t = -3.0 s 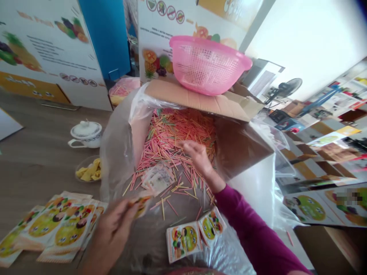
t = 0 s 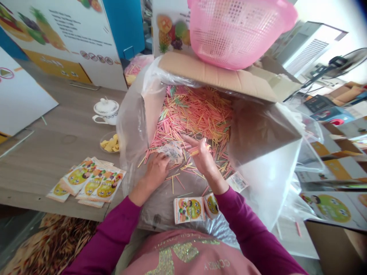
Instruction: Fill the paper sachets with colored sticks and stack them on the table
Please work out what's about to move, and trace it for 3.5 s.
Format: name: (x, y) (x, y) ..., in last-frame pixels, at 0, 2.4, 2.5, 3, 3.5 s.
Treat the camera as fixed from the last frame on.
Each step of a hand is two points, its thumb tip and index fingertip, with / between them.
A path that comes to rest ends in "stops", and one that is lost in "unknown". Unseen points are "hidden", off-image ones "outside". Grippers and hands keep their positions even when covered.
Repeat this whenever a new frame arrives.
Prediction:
fruit-printed paper sachet: (171, 151) (113, 179) stops
bunch of colored sticks: hidden (212, 102) (208, 127) (207, 146) hidden

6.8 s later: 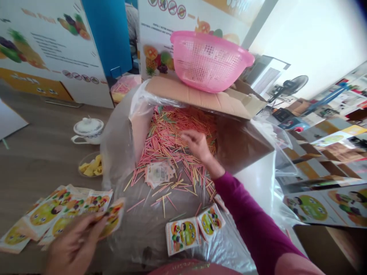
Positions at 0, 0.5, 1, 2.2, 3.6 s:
bunch of colored sticks: hidden hidden (200, 116) (192, 168) (184, 179)

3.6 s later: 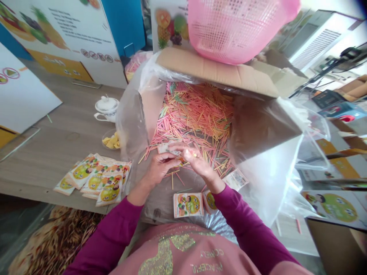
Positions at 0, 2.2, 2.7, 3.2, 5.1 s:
fruit-printed paper sachet: (170, 150) (107, 184) stops
bunch of colored sticks: hidden (215, 126) (201, 143) (213, 135) (194, 141)
left hand: (183, 161)/(179, 161) (173, 157)/(173, 157) (172, 156)/(172, 161) (170, 156)/(171, 159) (172, 157)/(171, 156)
right hand: (184, 151)/(169, 151) (207, 126)/(212, 127) (190, 146)/(190, 146) (209, 136)/(205, 138) (185, 135)/(187, 141)

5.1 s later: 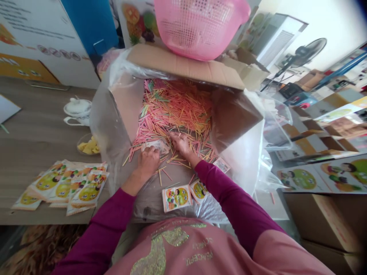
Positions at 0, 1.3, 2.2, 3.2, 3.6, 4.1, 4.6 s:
bunch of colored sticks: (178, 137) (182, 130) (173, 140) (175, 137) (171, 139) (159, 143) hidden
left hand: (158, 156)/(158, 155) (164, 153)/(163, 155) (166, 152)/(164, 153) (159, 151)/(155, 158) (161, 153)/(155, 159) (164, 153)/(158, 158) (158, 145)/(162, 147)
right hand: (168, 132)/(172, 137) (178, 116)/(173, 125) (179, 124)/(167, 129) (181, 123)/(165, 125) (177, 123)/(163, 126) (152, 140)/(145, 141) (160, 146)/(159, 142)

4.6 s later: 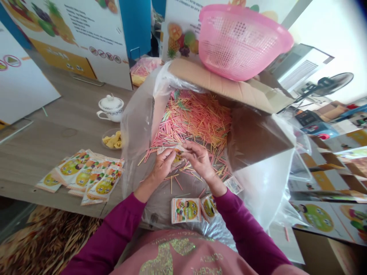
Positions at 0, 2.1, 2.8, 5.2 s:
fruit-printed paper sachet: (174, 155) (108, 190) stops
left hand: (178, 152)/(179, 155) (174, 165)/(175, 164) (172, 165)/(172, 165) (165, 157)/(164, 162)
right hand: (181, 154)/(179, 150) (204, 109)/(206, 114) unknown

